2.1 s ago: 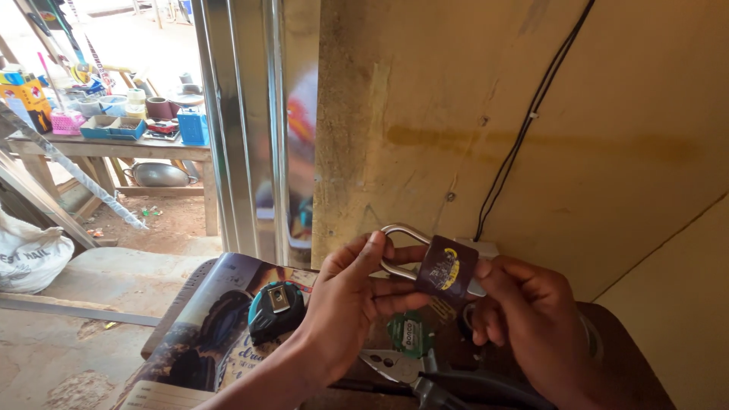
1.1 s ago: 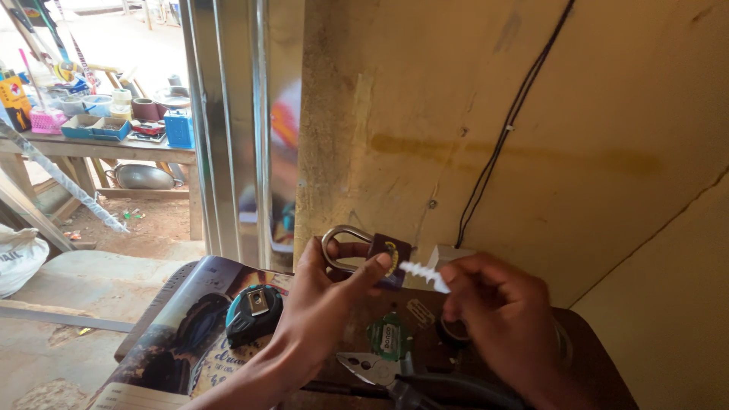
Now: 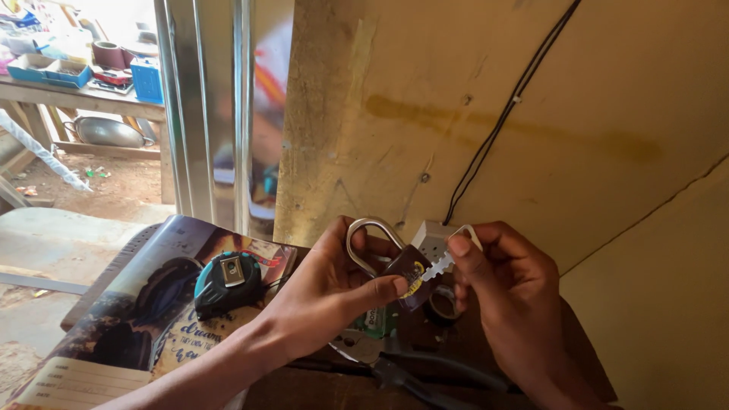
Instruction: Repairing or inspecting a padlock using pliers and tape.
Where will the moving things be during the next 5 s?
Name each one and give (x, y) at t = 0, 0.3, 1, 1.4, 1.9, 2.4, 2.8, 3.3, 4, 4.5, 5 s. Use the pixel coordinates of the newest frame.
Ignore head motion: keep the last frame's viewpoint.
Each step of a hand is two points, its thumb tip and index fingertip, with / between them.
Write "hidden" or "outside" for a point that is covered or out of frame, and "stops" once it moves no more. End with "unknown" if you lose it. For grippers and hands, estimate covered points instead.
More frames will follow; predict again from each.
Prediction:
dark maroon padlock: (404, 271) (404, 271) (392, 257) (379, 247) (376, 245) (327, 254) (347, 253) (335, 269) (335, 278) (340, 295) (334, 273)
silver notched key: (451, 256) (452, 254) (448, 257) (441, 246) (467, 249) (441, 258) (422, 244) (391, 269) (376, 303) (385, 303) (393, 281)
left hand: (397, 283)/(386, 240) (391, 288)/(381, 243) (393, 262)/(374, 234) (371, 250)/(353, 227) (370, 236)/(346, 233) (305, 197)/(317, 221) (329, 216)/(333, 223) (304, 198)/(334, 212) (310, 203)/(334, 240) (314, 207)/(349, 236) (293, 202)/(331, 233)
right hand: (457, 243)/(451, 254) (462, 238)/(453, 247) (459, 245)/(454, 252) (460, 242)/(452, 246) (474, 235)/(461, 246) (443, 259)/(437, 272) (425, 250)/(420, 254) (407, 278)/(400, 268) (381, 320)/(372, 284) (384, 320)/(378, 285) (396, 301)/(407, 286)

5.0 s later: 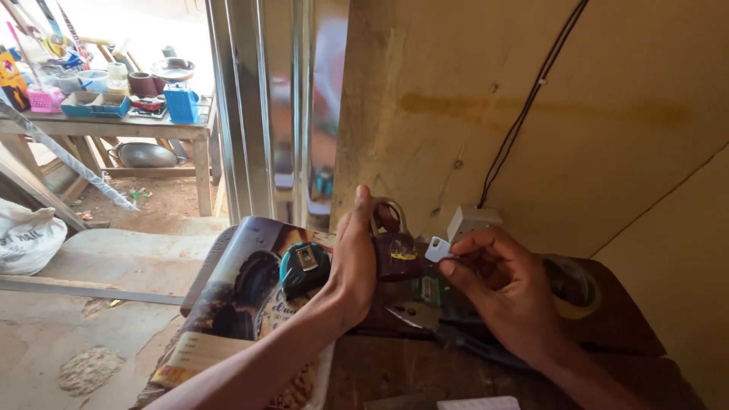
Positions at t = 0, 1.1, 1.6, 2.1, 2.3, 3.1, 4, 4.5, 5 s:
dark maroon padlock: (394, 247) (396, 250) (382, 235) (399, 258) (403, 267) (411, 276) stops
silver notched key: (444, 252) (451, 260) (427, 263) (441, 264) (433, 276) (429, 281) (423, 295) (421, 296) (433, 289)
left hand: (357, 190)/(388, 215) (370, 193)/(392, 232) (352, 173)/(387, 216) (369, 189)/(410, 238) (378, 195)/(412, 248) (396, 207)/(417, 254) (392, 206)/(407, 242) (392, 204)/(407, 242) (399, 204)/(410, 232)
right hand: (448, 268)/(457, 254) (461, 256)/(463, 241) (443, 265)/(452, 252) (453, 266)/(444, 254) (434, 285)/(443, 280) (435, 290)/(432, 272) (431, 302)/(434, 297) (429, 301)/(434, 300) (434, 290)/(440, 294)

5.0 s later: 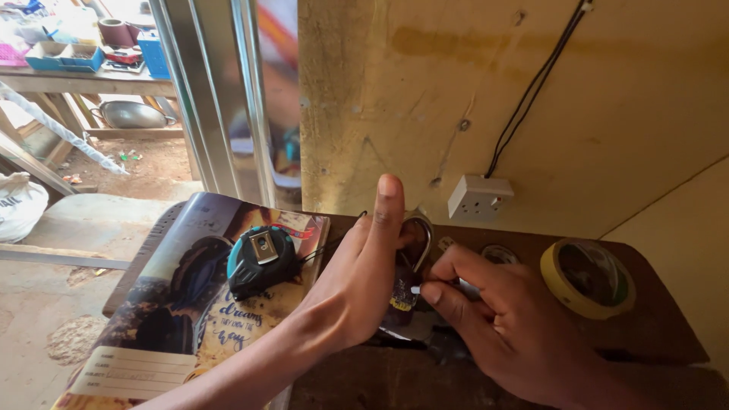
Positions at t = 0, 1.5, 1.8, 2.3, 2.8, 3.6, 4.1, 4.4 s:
dark maroon padlock: (403, 279) (400, 278) (392, 270) (385, 267) (389, 263) (398, 274) (402, 278) (405, 276)
silver notched key: (431, 290) (422, 293) (439, 277) (442, 288) (443, 286) (446, 296) (444, 301) (441, 301)
left hand: (381, 184)/(404, 214) (370, 183)/(429, 249) (353, 168)/(425, 235) (329, 163)/(380, 237) (342, 164)/(420, 224) (365, 170)/(408, 237) (450, 219)/(419, 244) (445, 218)/(422, 244)
right hand: (430, 293)/(438, 296) (427, 290)/(440, 299) (437, 286)/(419, 273) (431, 303)/(422, 279) (433, 294)/(424, 285) (433, 300)/(442, 326) (427, 304)/(424, 314) (425, 305)/(416, 313)

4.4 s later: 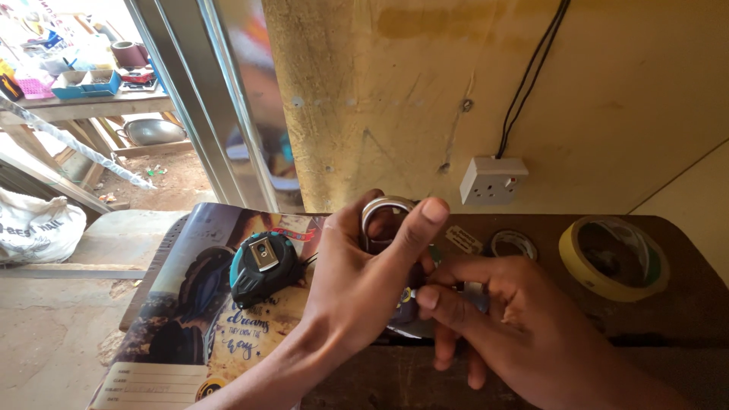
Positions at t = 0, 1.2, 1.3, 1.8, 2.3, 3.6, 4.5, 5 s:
silver notched key: (444, 294) (452, 295) (452, 296) (444, 289) (442, 289) (442, 291) (433, 296) (430, 283)
left hand: (434, 209)/(417, 237) (360, 195)/(406, 249) (363, 195)/(401, 250) (315, 180)/(396, 237) (312, 175)/(394, 231) (311, 173)/(386, 236) (316, 186)/(400, 239) (306, 187)/(388, 220)
right hand: (427, 299)/(421, 307) (421, 303)/(431, 332) (422, 301)/(431, 333) (426, 290)/(433, 327) (427, 291)/(436, 326) (428, 290)/(445, 330) (417, 297)/(430, 334) (423, 281)/(428, 323)

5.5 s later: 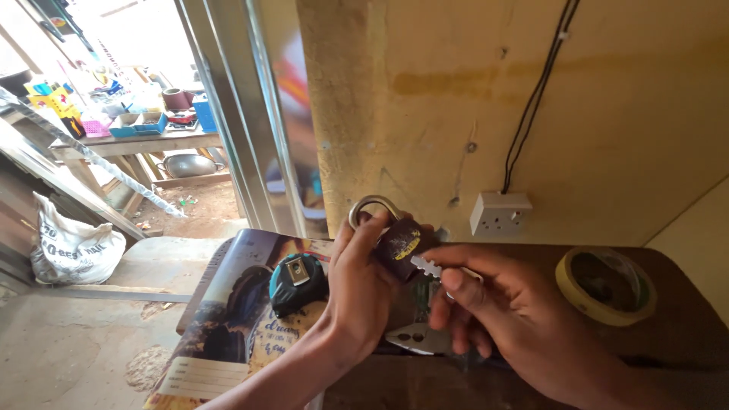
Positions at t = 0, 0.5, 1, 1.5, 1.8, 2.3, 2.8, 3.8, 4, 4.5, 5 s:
dark maroon padlock: (399, 243) (408, 232) (406, 231) (411, 238) (429, 244) (438, 247) (430, 251) (398, 237) (396, 257) (390, 248) (406, 258)
silver notched key: (441, 274) (455, 266) (449, 267) (460, 268) (458, 276) (460, 283) (459, 284) (496, 260) (492, 243) (490, 236) (489, 231)
left hand: (373, 214)/(387, 213) (377, 204)/(393, 210) (376, 205)/(392, 204) (393, 215)/(406, 214) (408, 223)/(427, 217) (411, 224)/(427, 219) (405, 225)/(417, 218) (382, 214)/(387, 213) (402, 223)/(392, 221) (409, 225)/(402, 231) (432, 237)/(418, 249)
right hand: (453, 280)/(424, 272) (477, 259)/(454, 256) (457, 277)/(435, 279) (466, 267)/(450, 290) (455, 276)/(443, 298) (467, 259)/(448, 286) (465, 268)/(449, 284) (512, 250)/(497, 279) (511, 241)/(498, 269) (513, 239)/(498, 261) (512, 237)/(497, 262)

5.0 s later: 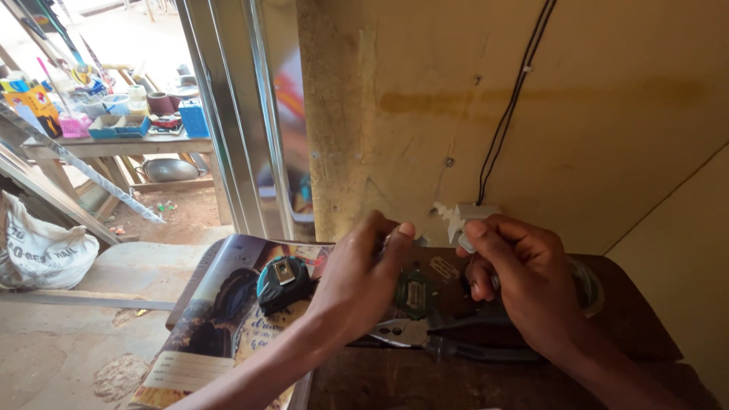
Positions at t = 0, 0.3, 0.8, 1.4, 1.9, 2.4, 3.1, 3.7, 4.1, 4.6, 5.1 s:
dark maroon padlock: (384, 247) (391, 250) (389, 256) (387, 264) (390, 263) (389, 269) (375, 264) (368, 267) (382, 269) (385, 276) (389, 273)
silver notched key: (458, 224) (457, 225) (433, 253) (424, 258) (422, 259) (423, 249) (424, 261) (440, 239) (439, 235) (437, 229) (429, 236)
left hand: (407, 228)/(395, 240) (412, 237)/(387, 253) (397, 221)/(386, 239) (376, 215)/(379, 231) (371, 208)/(388, 238) (376, 218)/(390, 240) (399, 242)/(396, 234) (402, 243)/(395, 237) (410, 261)/(412, 242) (382, 224)/(385, 220) (366, 215)/(405, 235)
right hand: (477, 229)/(464, 252) (476, 226)/(461, 249) (450, 255)/(443, 260) (435, 269)/(434, 266) (433, 271)/(431, 250) (438, 268)/(442, 240) (435, 272)/(433, 255) (458, 251)/(441, 235) (453, 257)/(440, 241) (455, 242)/(440, 243) (444, 266)/(432, 274)

